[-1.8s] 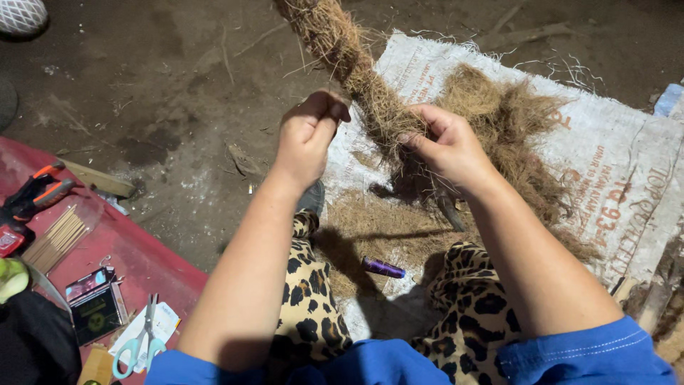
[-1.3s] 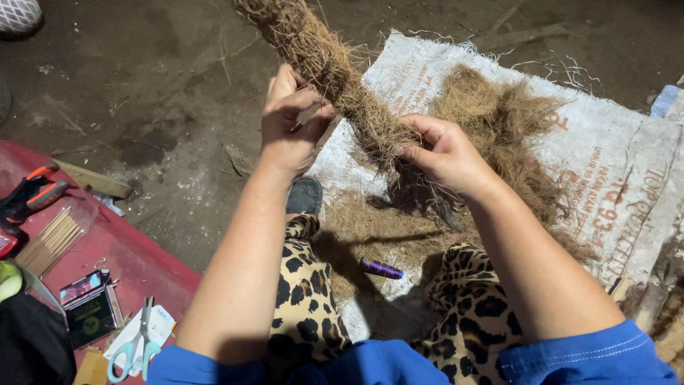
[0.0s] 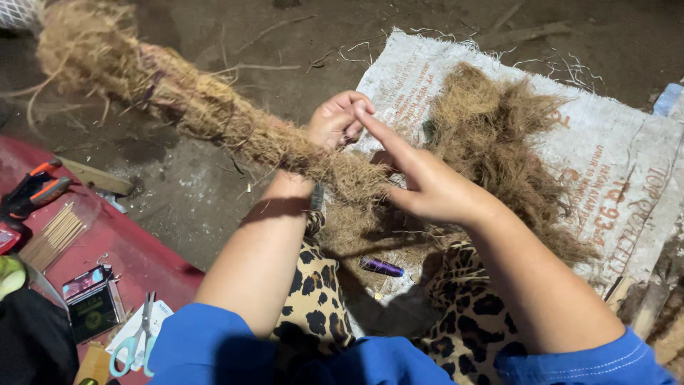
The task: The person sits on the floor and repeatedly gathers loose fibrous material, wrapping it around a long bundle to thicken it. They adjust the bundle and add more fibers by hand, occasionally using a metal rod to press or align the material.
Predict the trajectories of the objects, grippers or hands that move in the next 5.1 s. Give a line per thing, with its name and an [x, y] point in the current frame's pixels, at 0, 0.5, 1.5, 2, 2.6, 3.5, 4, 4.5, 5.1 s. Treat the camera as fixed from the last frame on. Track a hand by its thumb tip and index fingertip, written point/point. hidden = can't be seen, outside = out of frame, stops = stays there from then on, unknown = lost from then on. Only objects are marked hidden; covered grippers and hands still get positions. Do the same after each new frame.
wooden pole wrapped in brown coconut fiber: [299, 155] [302, 146] [349, 107] [353, 98] [353, 102] [350, 95] [367, 91] [370, 92] [376, 89]
left hand: [361, 102]/[368, 110] [390, 114]/[393, 122] [324, 133]/[332, 118] [383, 116]/[393, 118] [385, 123]/[394, 105] [387, 122]/[392, 114] [368, 140]/[390, 100] [382, 121]/[406, 82] [383, 120]/[404, 96]
right hand: [392, 181]/[365, 107] [387, 187]/[371, 151] [410, 155]/[418, 137] [407, 151]/[413, 128] [487, 71]/[480, 87] [433, 136]/[430, 154] [441, 129]/[432, 152] [479, 141]/[461, 162] [365, 208]/[371, 205]

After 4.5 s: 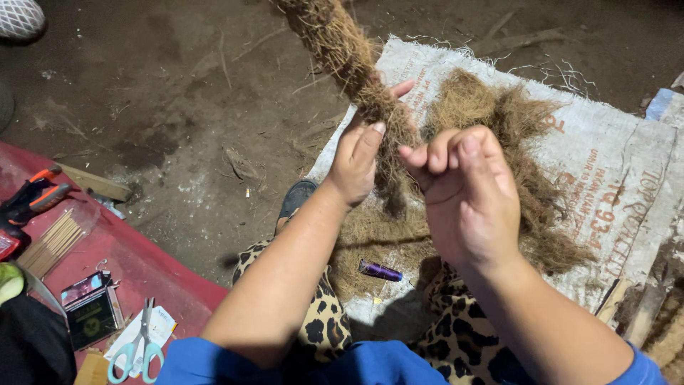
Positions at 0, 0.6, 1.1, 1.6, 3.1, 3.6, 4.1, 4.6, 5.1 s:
wooden pole wrapped in brown coconut fiber: [370, 94] [376, 91] [369, 109] [374, 105] [237, 147] [218, 135] [198, 140] [161, 122] [147, 114]
left hand: [382, 122]/[405, 85] [383, 121]/[403, 98] [385, 160]/[388, 138] [375, 137]/[377, 124] [251, 184]/[266, 149] [231, 153]/[242, 136] [189, 152]/[200, 132] [109, 124]/[118, 113] [107, 130]/[96, 119]
right hand: [475, 139]/[458, 159] [366, 206]/[372, 203] [358, 206]/[370, 203] [370, 199]/[367, 190] [451, 114]/[429, 139] [494, 111]/[463, 120] [559, 125]/[534, 128] [628, 136]/[581, 156] [483, 214]/[480, 231]

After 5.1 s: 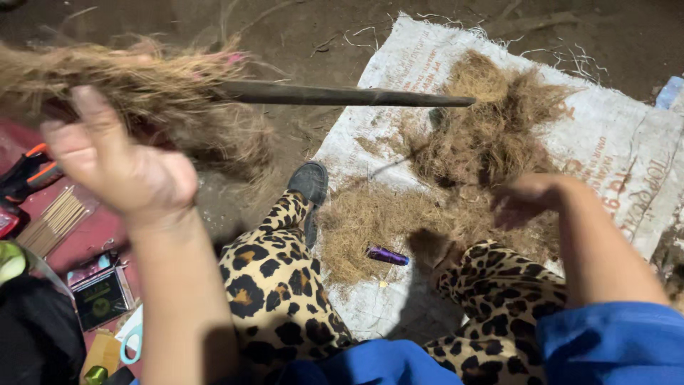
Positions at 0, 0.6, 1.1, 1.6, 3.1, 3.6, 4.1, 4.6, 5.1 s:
wooden pole wrapped in brown coconut fiber: [134, 80] [289, 58] [333, 52] [344, 51] [409, 33] [400, 37] [403, 40] [391, 46] [419, 35]
left hand: [89, 98]/[75, 84] [301, 79]/[298, 84] [369, 97]/[361, 69] [368, 95]/[353, 74] [404, 144]/[365, 114] [344, 129]/[341, 125] [363, 129]/[331, 75] [363, 108]/[360, 89] [381, 153]/[365, 114]
right hand: [490, 196]/[486, 213] [429, 159]/[421, 130] [384, 110]/[388, 68] [377, 109]/[365, 86] [415, 71]/[410, 60] [411, 82]/[408, 72] [411, 81]/[410, 70] [402, 91]/[398, 80] [424, 70]/[422, 53]

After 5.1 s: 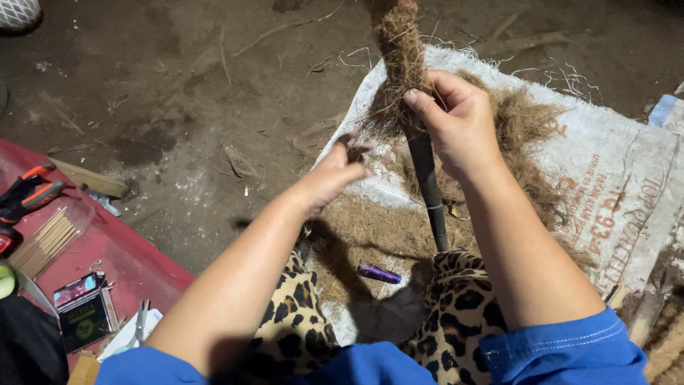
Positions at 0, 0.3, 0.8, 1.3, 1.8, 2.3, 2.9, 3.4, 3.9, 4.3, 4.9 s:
wooden pole wrapped in brown coconut fiber: [404, 64] [416, 58] [398, 63] [384, 71] [370, 78] [352, 94] [344, 103] [321, 118] [339, 101] [378, 78] [368, 89]
left hand: [372, 172]/[357, 135] [357, 209]/[341, 210] [305, 239]/[322, 238] [358, 129]/[339, 134] [337, 162]/[306, 190] [327, 119]/[304, 140] [338, 118]/[337, 104] [395, 133]/[395, 116] [376, 114]/[379, 114] [362, 159]/[358, 142] [386, 150]/[366, 129]
right hand: [410, 96]/[407, 80] [420, 92]/[419, 76] [404, 99]/[402, 87] [398, 117]/[397, 107] [389, 124]/[389, 116] [384, 139]/[376, 126] [384, 156]/[368, 108] [367, 165]/[375, 142] [379, 150]/[402, 150] [400, 118]/[421, 124] [386, 145]/[412, 133]

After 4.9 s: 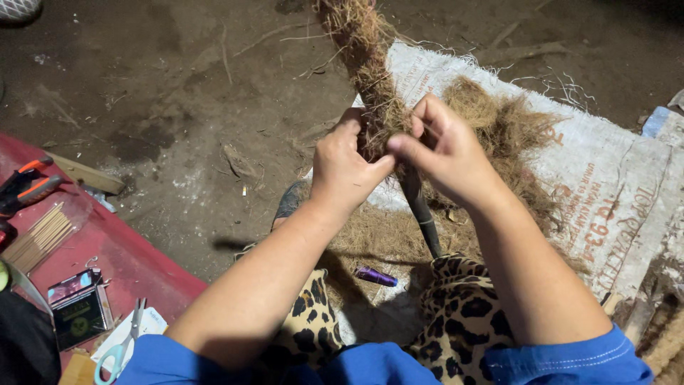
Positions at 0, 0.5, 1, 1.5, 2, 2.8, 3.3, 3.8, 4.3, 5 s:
wooden pole wrapped in brown coconut fiber: [377, 91] [383, 88] [381, 85] [362, 87] [349, 90] [352, 89] [337, 92] [326, 93] [342, 96] [366, 102]
left hand: [393, 152]/[373, 131] [378, 141]/[377, 131] [383, 136]/[370, 128] [394, 123]/[393, 122] [376, 120]/[390, 134] [380, 109]/[392, 114] [357, 110]/[358, 123] [352, 106]/[352, 106] [373, 113]/[369, 103] [353, 148]/[375, 110]
right hand: [393, 147]/[420, 136] [411, 123]/[426, 130] [404, 121]/[415, 127] [392, 135]/[401, 134] [462, 109]/[473, 109] [542, 96]/[547, 132] [505, 82]/[529, 120] [419, 140]/[431, 142] [342, 199]/[368, 215] [364, 202]/[392, 220]

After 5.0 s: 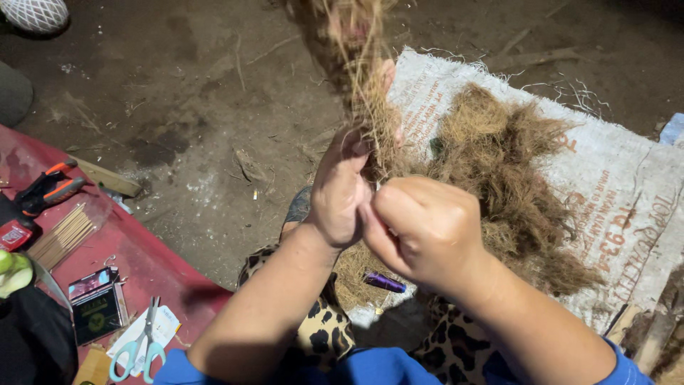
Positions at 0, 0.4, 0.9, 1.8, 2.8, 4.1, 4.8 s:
wooden pole wrapped in brown coconut fiber: [370, 109] [381, 98] [400, 103] [410, 98] [393, 98] [416, 103] [411, 110]
left hand: [357, 153]/[378, 116] [386, 129]/[384, 100] [404, 141]/[371, 141] [385, 163]/[376, 124] [395, 145]/[385, 148] [394, 162]/[401, 145] [399, 157]/[381, 151]
right hand: [366, 204]/[393, 222] [391, 168]/[417, 190] [391, 160]/[410, 174] [403, 143]/[419, 153] [419, 156]/[436, 172] [401, 171]/[410, 174] [387, 167]/[417, 174]

